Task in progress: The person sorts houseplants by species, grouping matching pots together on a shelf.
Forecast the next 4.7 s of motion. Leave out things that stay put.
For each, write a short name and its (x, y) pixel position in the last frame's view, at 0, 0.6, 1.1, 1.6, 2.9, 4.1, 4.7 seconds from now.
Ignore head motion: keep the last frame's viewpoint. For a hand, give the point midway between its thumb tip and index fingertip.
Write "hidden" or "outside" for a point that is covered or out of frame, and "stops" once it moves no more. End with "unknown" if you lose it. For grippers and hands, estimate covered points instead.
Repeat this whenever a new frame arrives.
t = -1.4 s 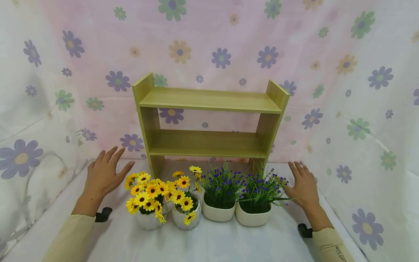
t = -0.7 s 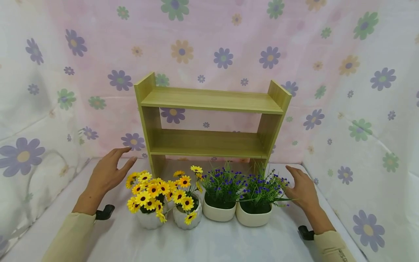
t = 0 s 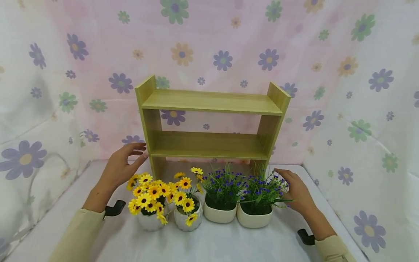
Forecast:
purple flower plant in cream oval pot: (256, 205) (256, 205) (256, 205) (256, 205) (277, 165) (265, 77) (266, 76)
right hand: (274, 180) (265, 188) (264, 205) (257, 205) (277, 168) (263, 80) (264, 80)

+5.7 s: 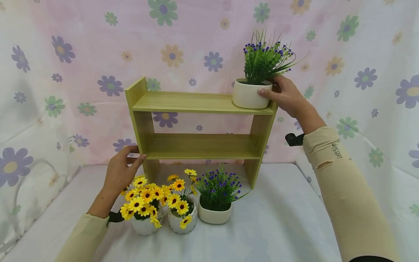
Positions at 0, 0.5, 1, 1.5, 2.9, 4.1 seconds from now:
right hand: (257, 83) (257, 83) (262, 86) (271, 108) (228, 196) (215, 199)

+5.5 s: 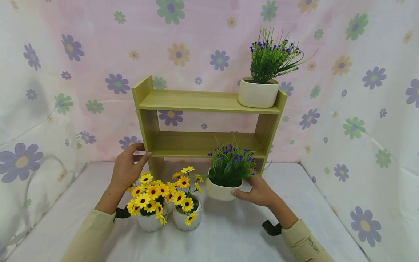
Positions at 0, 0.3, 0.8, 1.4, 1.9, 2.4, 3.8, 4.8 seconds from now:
purple flower plant in cream oval pot: (226, 175) (228, 168) (228, 153) (220, 130) (210, 101) (197, 77) (170, 72) (163, 72)
right hand: (227, 177) (229, 169) (230, 156) (223, 134) (215, 108) (201, 89) (179, 82) (176, 86)

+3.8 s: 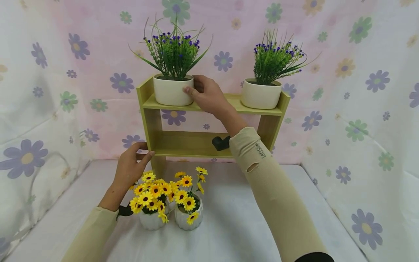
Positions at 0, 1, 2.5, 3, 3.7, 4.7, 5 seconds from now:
purple flower plant in cream oval pot: (174, 72) (168, 72) stops
yellow daisies in white ribbed pot: (189, 205) (189, 205) (189, 205) (189, 205) (189, 205) (192, 201) (197, 195)
right hand: (183, 82) (180, 86) (196, 125) (206, 161) (195, 193) (189, 205) (194, 199)

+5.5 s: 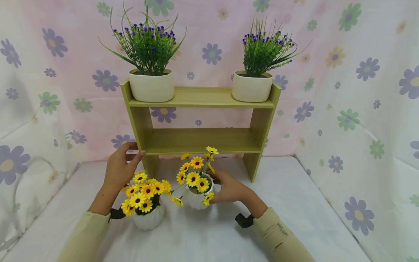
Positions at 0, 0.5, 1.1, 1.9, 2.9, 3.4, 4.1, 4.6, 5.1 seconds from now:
yellow daisies in white ribbed pot: (198, 184) (216, 160) (231, 140) (238, 132) (241, 130) stops
right hand: (198, 185) (216, 165) (232, 144) (239, 135) (243, 133) (247, 133) (223, 155) (176, 185) (144, 206)

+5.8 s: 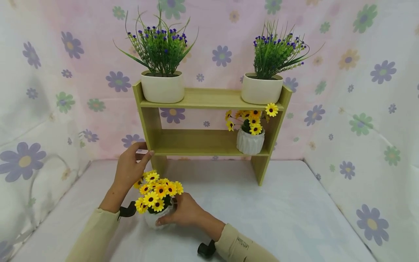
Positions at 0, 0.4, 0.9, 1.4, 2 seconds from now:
dense yellow daisies in white ribbed pot: (158, 203) (166, 194) (172, 175) (173, 151) (171, 138)
right hand: (153, 207) (160, 199) (166, 177) (169, 156) (169, 144)

